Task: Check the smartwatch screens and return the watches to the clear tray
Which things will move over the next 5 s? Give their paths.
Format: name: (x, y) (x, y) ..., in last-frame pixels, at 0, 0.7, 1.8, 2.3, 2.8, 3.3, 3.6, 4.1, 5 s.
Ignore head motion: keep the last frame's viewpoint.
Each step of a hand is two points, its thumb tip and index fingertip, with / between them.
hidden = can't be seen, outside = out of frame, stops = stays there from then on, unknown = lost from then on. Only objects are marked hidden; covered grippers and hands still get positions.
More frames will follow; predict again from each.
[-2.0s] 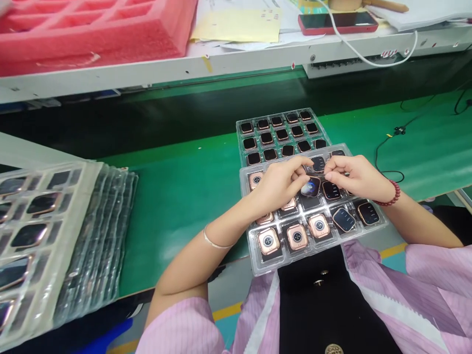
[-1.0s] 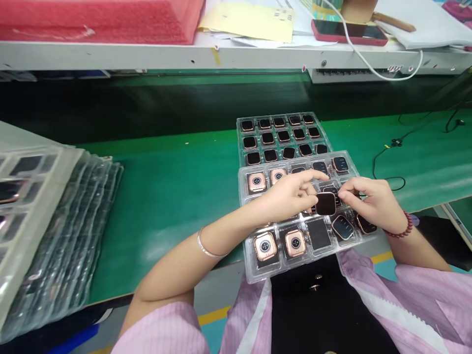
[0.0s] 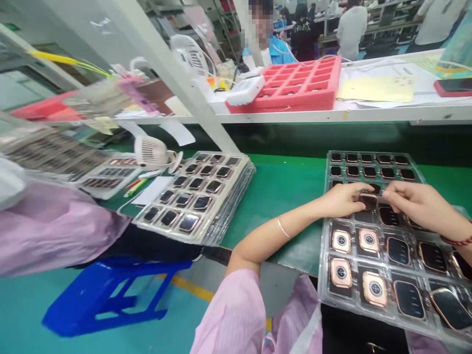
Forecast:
rose-gold smartwatch: (367, 200) (361, 210) hidden hidden (365, 210) stops
rose-gold smartwatch: (369, 241) (369, 241) (371, 215) (374, 215) (372, 242) (371, 242) stops
rose-gold smartwatch: (375, 289) (375, 289) (375, 289) (375, 289) (375, 289) (400, 262) (398, 257) (377, 294) (371, 285)
left hand: (362, 207)/(373, 189) (362, 214)/(374, 204) (376, 220)/(378, 201) (372, 218)/(380, 206) (374, 234)/(374, 237) (399, 275)/(417, 249) (386, 256)/(410, 240) (379, 285)/(392, 292) (340, 208)/(346, 187)
right hand: (378, 192)/(385, 204) (395, 210)/(400, 217) (391, 217)/(397, 230) (399, 213)/(395, 219) (412, 248)/(418, 260) (422, 253)/(431, 271) (421, 250)/(428, 264) (393, 222)/(394, 230) (358, 196)/(360, 203)

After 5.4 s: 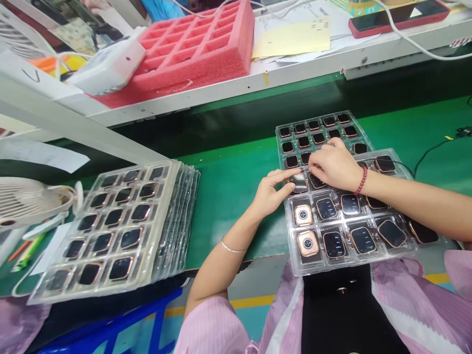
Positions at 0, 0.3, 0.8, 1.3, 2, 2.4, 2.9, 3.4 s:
thin black cable: (416, 169) (414, 167) (417, 166) (413, 170) (417, 174) (433, 173) (446, 173) (435, 172)
rose-gold smartwatch: (302, 214) (302, 214) (304, 194) (301, 208) hidden hidden hidden hidden
rose-gold smartwatch: (308, 244) (308, 244) (308, 244) (308, 244) (306, 201) stops
left hand: (296, 184)/(301, 173) (295, 183)/(298, 172) (304, 202)/(306, 174) (301, 204)/(309, 200) (307, 220)/(314, 181) (306, 221)/(313, 189) (305, 214)/(313, 191) (306, 216)/(314, 192)
right hand: (311, 165)/(315, 172) (316, 206)/(326, 212) (315, 179)/(322, 186) (317, 183)/(325, 190) (319, 191)/(328, 199) (317, 191)/(322, 198) (322, 191)/(326, 197) (322, 195)/(322, 198)

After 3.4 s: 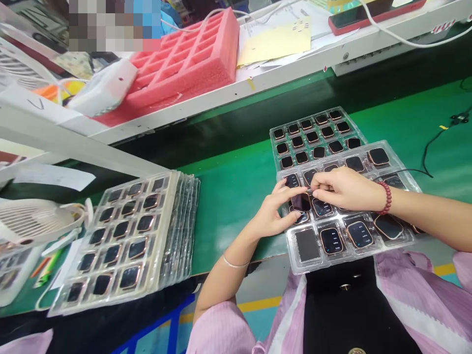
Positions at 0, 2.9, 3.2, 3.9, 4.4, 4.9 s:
thin black cable: (424, 160) (436, 135) (447, 125) (437, 130) (438, 147) (443, 145)
rose-gold smartwatch: (300, 202) (284, 160) stops
rose-gold smartwatch: hidden (374, 158) (384, 163) (376, 158) stops
rose-gold smartwatch: hidden (391, 185) (391, 185) (391, 185) (400, 188) (396, 184)
left hand: (302, 215)/(308, 190) (277, 165)/(271, 160) (278, 164)/(270, 158) stops
right hand: (316, 192)/(317, 195) (393, 158)/(395, 162) (395, 145)/(395, 154) (379, 144)/(384, 149) (415, 181)/(419, 188) (407, 174)/(404, 181)

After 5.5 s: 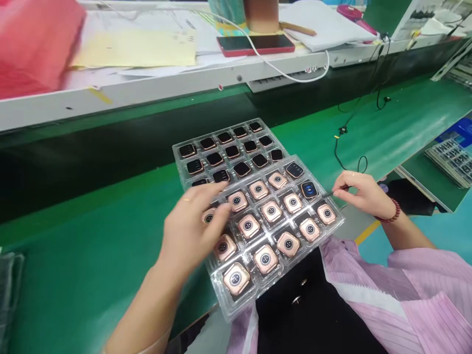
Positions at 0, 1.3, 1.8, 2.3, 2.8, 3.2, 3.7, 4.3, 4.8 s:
thin black cable: (339, 159) (328, 152) (327, 153) (330, 149) (330, 155) (333, 156) (335, 161) (335, 159) (326, 156)
rose-gold smartwatch: (292, 203) (292, 203) (292, 203) (292, 203) (290, 192) (295, 196) hidden hidden hidden
rose-gold smartwatch: (309, 229) (309, 229) (309, 229) (309, 229) (309, 229) (309, 229) (305, 214) (309, 208) (310, 229)
left hand: (225, 199)/(228, 184) (328, 215)/(329, 210) (280, 180)/(276, 154) (272, 177)/(276, 170) (287, 199)/(289, 174) (287, 200)/(299, 187) (309, 225)/(312, 193) (306, 210)/(314, 199) (293, 201)/(295, 187)
right hand: (331, 192)/(333, 197) (292, 171)/(294, 175) (284, 163)/(287, 168) (294, 167)/(297, 171) (297, 177)/(301, 182) (299, 175)/(304, 179) (313, 203)/(322, 209) (311, 189)/(314, 194) (265, 182)/(272, 186)

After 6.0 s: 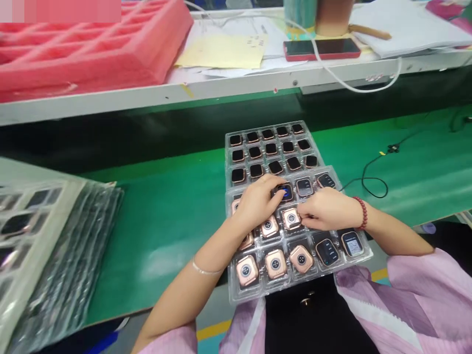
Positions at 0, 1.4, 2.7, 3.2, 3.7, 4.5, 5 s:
thin black cable: (364, 177) (369, 193) (357, 178) (354, 187) (356, 184) (352, 193) (357, 191)
rose-gold smartwatch: (301, 259) (299, 236) (302, 260) stops
rose-gold smartwatch: (269, 226) (269, 226) (269, 226) (269, 226) (264, 210) (267, 227) (267, 227)
rose-gold smartwatch: (275, 264) (275, 264) (275, 264) (275, 264) (275, 264) (271, 265) (274, 233)
left hand: (281, 190)/(286, 183) (299, 258)/(307, 220) (258, 201)/(264, 181) (255, 201)/(262, 188) (260, 217)/(270, 195) (263, 252)/(278, 216) (271, 250)/(284, 223)
right hand: (304, 218)/(312, 222) (310, 222)/(318, 230) (271, 185)/(278, 191) (278, 226)/(287, 225) (275, 201)/(283, 208) (279, 254)/(290, 263) (283, 216)/(291, 224)

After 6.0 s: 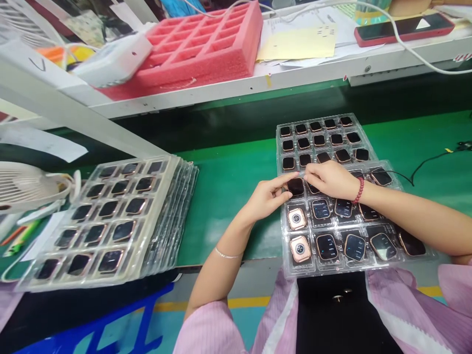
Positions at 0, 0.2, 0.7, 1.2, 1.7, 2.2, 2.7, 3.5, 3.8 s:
clear plastic watch tray: (345, 214) (345, 214) (345, 214) (345, 214) (345, 214) (345, 214) (345, 214) (337, 215) (335, 216)
thin black cable: (414, 173) (414, 173) (415, 175) (417, 176) (412, 197) hidden hidden (450, 167) (456, 181)
rose-gold smartwatch: (296, 218) (296, 218) (296, 209) (296, 198) (296, 219) stops
rose-gold smartwatch: (300, 249) (300, 249) (300, 249) (300, 249) (300, 249) (305, 255) (296, 196) (320, 254) (320, 254)
left hand: (293, 194)/(298, 177) (292, 194)/(297, 177) (287, 193)/(298, 181) (296, 203)/(302, 189) (302, 210)/(304, 211) (301, 205)/(308, 194) (299, 211)/(304, 175) (289, 239)/(277, 209) (287, 238)/(271, 208)
right hand: (304, 178)/(310, 184) (308, 170)/(312, 174) (302, 196)/(311, 205) (306, 182)/(312, 188) (314, 252)/(323, 254) (313, 247)/(326, 254) (309, 187)/(315, 195) (414, 185)/(401, 188) (420, 225)/(403, 211)

